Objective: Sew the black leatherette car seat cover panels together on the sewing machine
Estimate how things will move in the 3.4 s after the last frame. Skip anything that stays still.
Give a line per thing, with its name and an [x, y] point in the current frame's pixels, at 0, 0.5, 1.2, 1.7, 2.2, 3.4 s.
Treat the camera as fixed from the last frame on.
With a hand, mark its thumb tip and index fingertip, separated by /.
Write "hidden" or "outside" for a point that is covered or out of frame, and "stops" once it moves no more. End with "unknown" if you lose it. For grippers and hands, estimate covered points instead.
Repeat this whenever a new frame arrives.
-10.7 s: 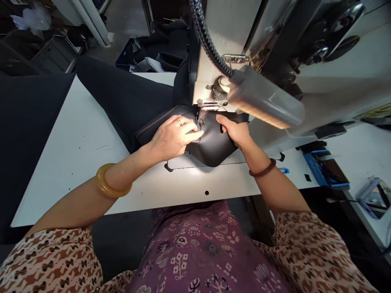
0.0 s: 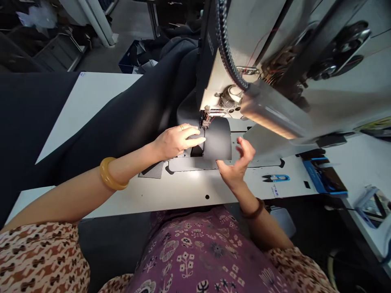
black leatherette seat cover: [141, 114] [139, 111] [133, 114] [137, 131] [146, 126] [137, 69]
left hand: [184, 137]/[202, 139] [190, 125]/[197, 128] [185, 123]/[194, 125] [167, 112]/[172, 106] [163, 150]/[177, 133] [119, 105]/[125, 85]
right hand: [216, 154]/[224, 142] [217, 142]/[209, 139] [219, 136]/[209, 135] [227, 131]/[219, 134] [175, 68]/[176, 67] unknown

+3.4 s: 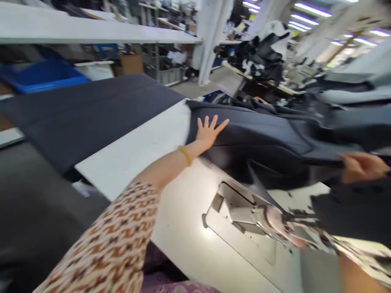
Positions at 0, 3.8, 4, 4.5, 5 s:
black leatherette seat cover: [272, 142] [323, 205] stops
black seat cover with grey foam backing: hidden [99, 258] hidden [169, 229] [172, 222]
left hand: [213, 138]/[228, 130] outside/[40, 284] unknown

